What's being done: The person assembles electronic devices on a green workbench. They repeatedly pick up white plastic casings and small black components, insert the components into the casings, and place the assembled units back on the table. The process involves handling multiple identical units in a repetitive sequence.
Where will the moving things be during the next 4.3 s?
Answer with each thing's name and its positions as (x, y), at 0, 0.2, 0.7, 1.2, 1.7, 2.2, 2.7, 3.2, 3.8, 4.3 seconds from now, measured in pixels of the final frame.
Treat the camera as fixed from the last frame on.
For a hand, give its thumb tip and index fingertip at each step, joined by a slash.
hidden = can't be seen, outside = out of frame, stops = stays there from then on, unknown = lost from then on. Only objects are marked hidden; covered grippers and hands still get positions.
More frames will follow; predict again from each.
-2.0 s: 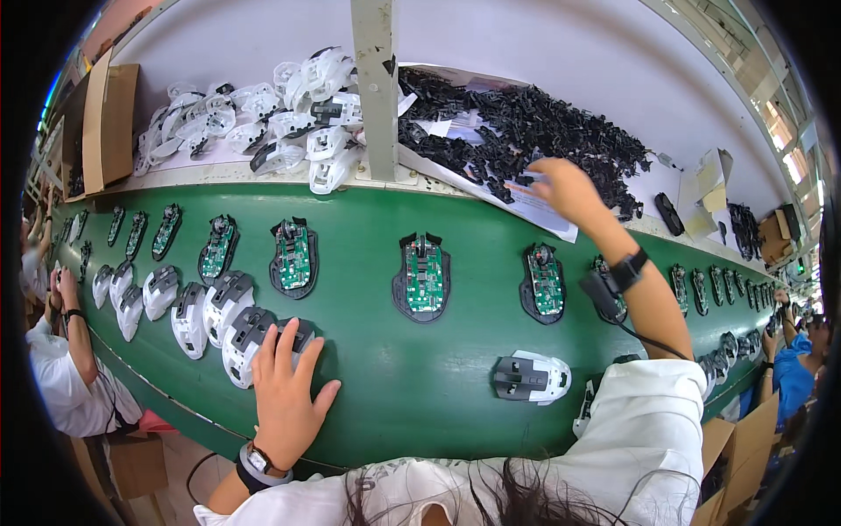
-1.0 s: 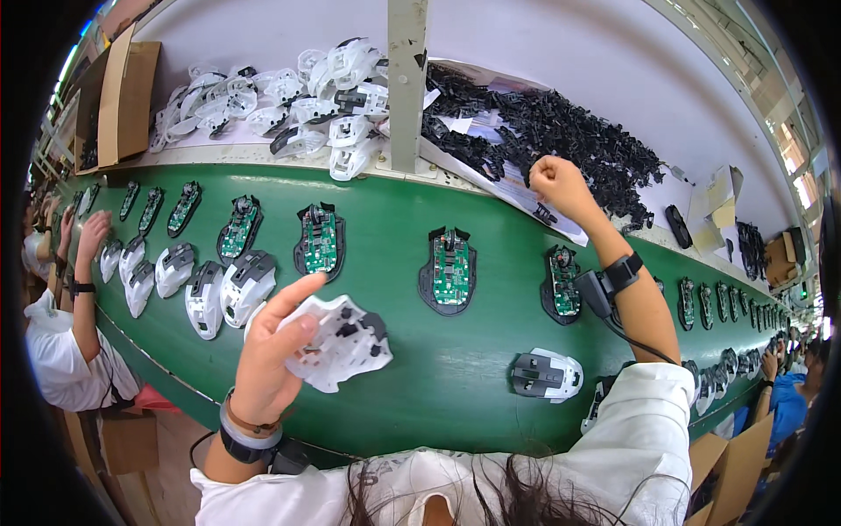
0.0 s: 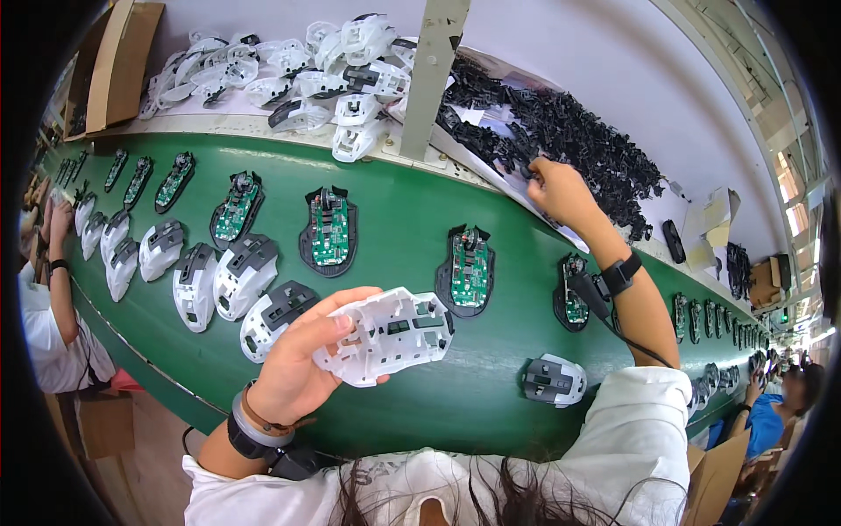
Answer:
white and grey mouse casing: (386, 335) (376, 327) (382, 333) (373, 333) (379, 338) (373, 331) (370, 304) (339, 295) (322, 306) (331, 324)
small black plastic insert: hidden hidden hidden hidden hidden (661, 226) (604, 187) (344, 295) hidden hidden
left hand: (345, 318)/(379, 293) (334, 310)/(367, 285) (347, 318)/(374, 295) (338, 318)/(363, 293) (339, 317)/(364, 291) (338, 305)/(363, 289) (326, 289)/(356, 263) (342, 317)/(337, 249) (339, 319)/(337, 269) (349, 336)/(351, 296)
right hand: (536, 183)/(532, 170) (566, 181)/(563, 173) (461, 158)/(449, 133) (569, 195)/(566, 175) (621, 238)/(621, 220) (666, 234)/(664, 217) (609, 179)/(599, 169) (362, 306)/(368, 294) (359, 340)/(338, 324) (356, 365)/(345, 344)

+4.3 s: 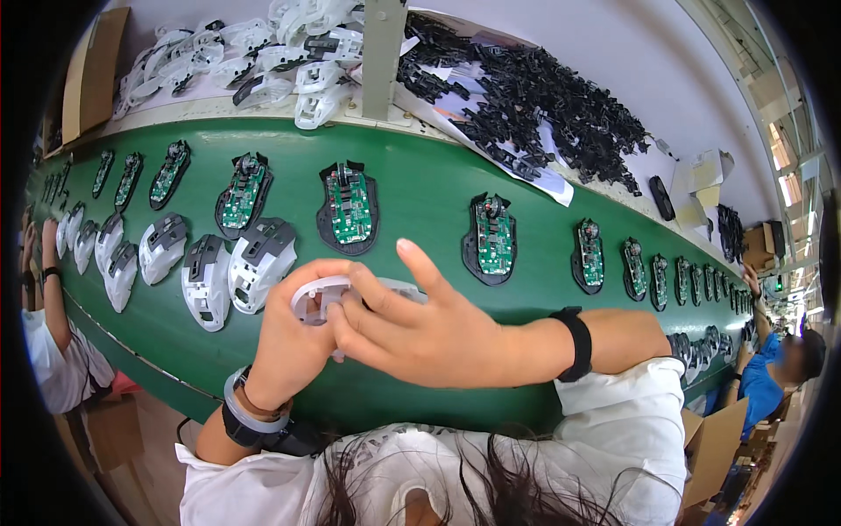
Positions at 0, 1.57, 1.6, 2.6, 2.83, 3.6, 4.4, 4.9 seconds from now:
white and grey mouse casing: (335, 300) (330, 276) (331, 277) (332, 280) (466, 319) (472, 344) stops
pair of white and grey mouse casings: (264, 266) (264, 266) (264, 266) (264, 266) (264, 266) (285, 186) hidden hidden
white and grey mouse casing: (206, 281) (206, 281) (206, 281) (206, 281) (206, 281) (206, 281) (206, 281) (236, 273)
black side button piece: hidden (359, 285) (360, 286) (342, 294) (463, 336) hidden hidden hidden
left hand: (355, 311)/(354, 270) (337, 302)/(325, 236) (332, 295)/(321, 235) (352, 324)/(291, 209) (354, 374)/(321, 291) (282, 234)/(274, 153) (246, 10)/outside (283, 327)/(279, 285)
right hand: (364, 340)/(352, 320) (367, 293)/(373, 258) (366, 293)/(372, 256) (361, 325)/(348, 243) (483, 363)/(481, 285) (497, 313)/(496, 263) (608, 186)/(608, 180) (577, 175)/(586, 175)

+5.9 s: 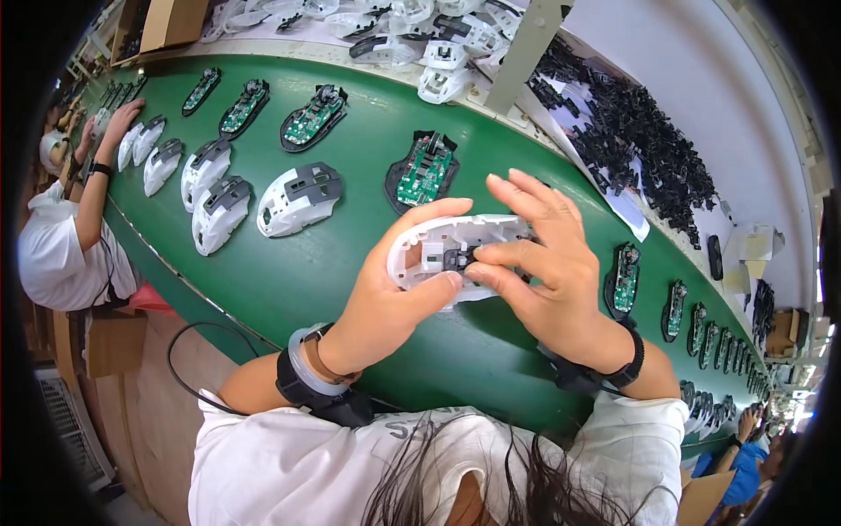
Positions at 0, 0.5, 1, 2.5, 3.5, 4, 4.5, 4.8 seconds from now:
white and grey mouse casing: (453, 256) (440, 263) (414, 262) (424, 236) (418, 218) (424, 243) (411, 231) (428, 254)
black side button piece: hidden hidden hidden (460, 241) (450, 243) (446, 265) (424, 243) hidden
left hand: (457, 280)/(463, 206) (443, 277)/(454, 213) (436, 286)/(450, 235) (440, 281)/(440, 195) (429, 266)/(421, 182) (423, 299)/(437, 216) (415, 261)/(403, 179) (421, 296)/(409, 195)
right hand: (479, 276)/(486, 257) (480, 284)/(481, 265) (442, 300)/(426, 288) (493, 248)/(468, 233) (465, 261)/(467, 219) (450, 284)/(445, 209) (429, 274)/(425, 202) (432, 306)/(442, 207)

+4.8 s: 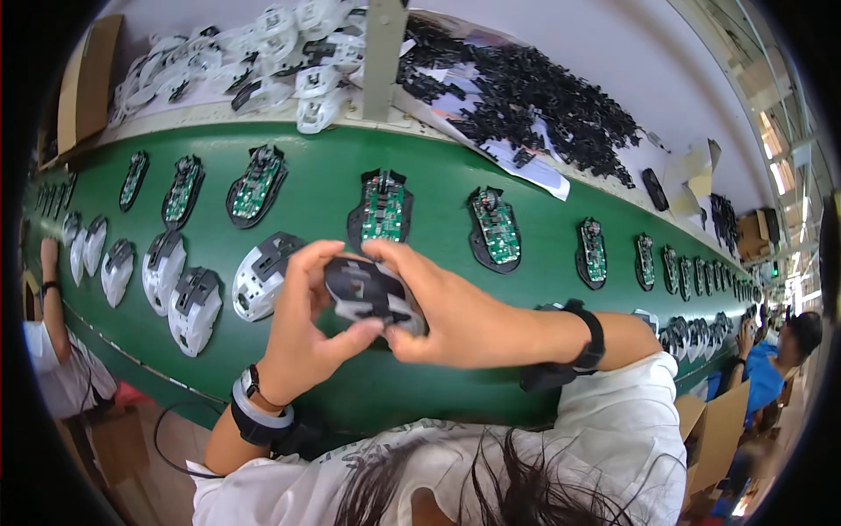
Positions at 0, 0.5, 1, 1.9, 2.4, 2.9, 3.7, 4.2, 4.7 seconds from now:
white and grey mouse casing: (373, 295) (463, 345) stops
white and grey mouse casing: (267, 275) (267, 275) (275, 280) (301, 276) (292, 273) (296, 276) (260, 294) (288, 307) (243, 283)
small black plastic insert: hidden hidden hidden (315, 264) (292, 271) (301, 273) (293, 299) (288, 317) hidden
left hand: (380, 329)/(341, 244) (360, 316)/(363, 268) (274, 322)/(259, 258) (288, 286)/(323, 238) (289, 283)/(288, 240) (291, 289)/(291, 235) (292, 306)/(285, 262) (232, 299)/(297, 253) (253, 329)/(270, 229)
right hand: (393, 335)/(373, 247) (622, 174)/(630, 156) (624, 176)/(618, 164) (340, 275)/(322, 259) (335, 281)/(305, 261) (318, 285)/(305, 236) (313, 316)/(279, 319) (505, 129)/(491, 119) (498, 155)/(504, 141)

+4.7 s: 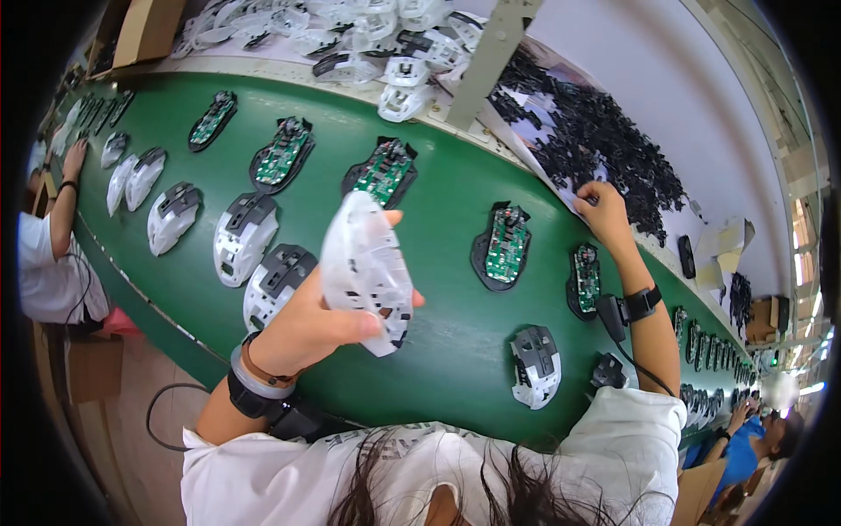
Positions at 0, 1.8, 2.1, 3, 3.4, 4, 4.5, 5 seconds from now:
white and grey mouse casing: (367, 272) (416, 313) (453, 391) stops
white and grey mouse casing: (277, 285) (277, 285) (277, 285) (294, 261) (451, 246) (393, 258) (349, 244) (333, 255)
small black plastic insert: hidden hidden hidden hidden (526, 147) (405, 269) (359, 247) (343, 254)
left hand: (382, 323)/(392, 224) (394, 337)/(412, 246) (393, 343)/(428, 302) (239, 241)/(294, 214) (359, 243)/(412, 233) (390, 252)/(391, 233) (343, 269)/(347, 192) (335, 272)/(343, 209)
right hand: (575, 204)/(582, 192) (415, 387)/(436, 297) (625, 247)/(633, 229) (667, 194)/(664, 190) (539, 160)/(516, 142) (414, 272)/(420, 265) (385, 263)/(385, 246) (382, 298)/(359, 262)

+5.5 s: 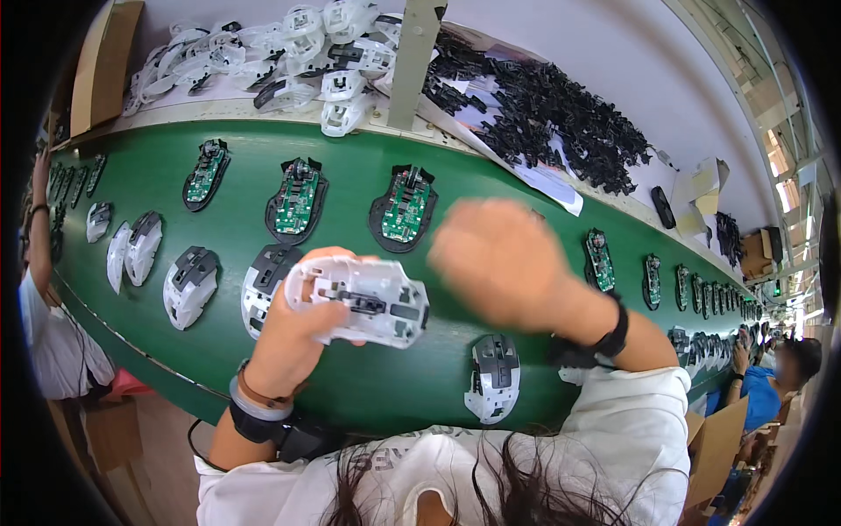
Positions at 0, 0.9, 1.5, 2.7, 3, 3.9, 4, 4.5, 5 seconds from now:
white and grey mouse casing: (357, 301) (375, 282) (346, 280) (331, 280) (343, 267) (423, 349) stops
white and grey mouse casing: (268, 287) (268, 287) (268, 287) (268, 287) (268, 287) (268, 287) (268, 287) (358, 249) (336, 272)
small black plastic insert: hidden hidden hidden hidden hidden hidden hidden (488, 225) (348, 268)
black side button piece: hidden (438, 265) (350, 299) (346, 284) (348, 274) hidden hidden hidden hidden
left hand: (345, 307)/(353, 257) (375, 323)/(354, 256) (378, 316)/(349, 249) (367, 311)/(340, 251) (344, 297)/(310, 226) (315, 325)/(308, 274) (306, 340)/(312, 286) (288, 226)/(359, 221) (344, 287)/(343, 234)
right hand: (457, 273)/(440, 254) (453, 273)/(447, 243) (380, 300)/(362, 289) (362, 288)/(359, 255) (359, 303)/(347, 234) (628, 188)/(631, 177) (625, 190)/(627, 186) (507, 234)/(513, 216) (377, 281)/(368, 259)

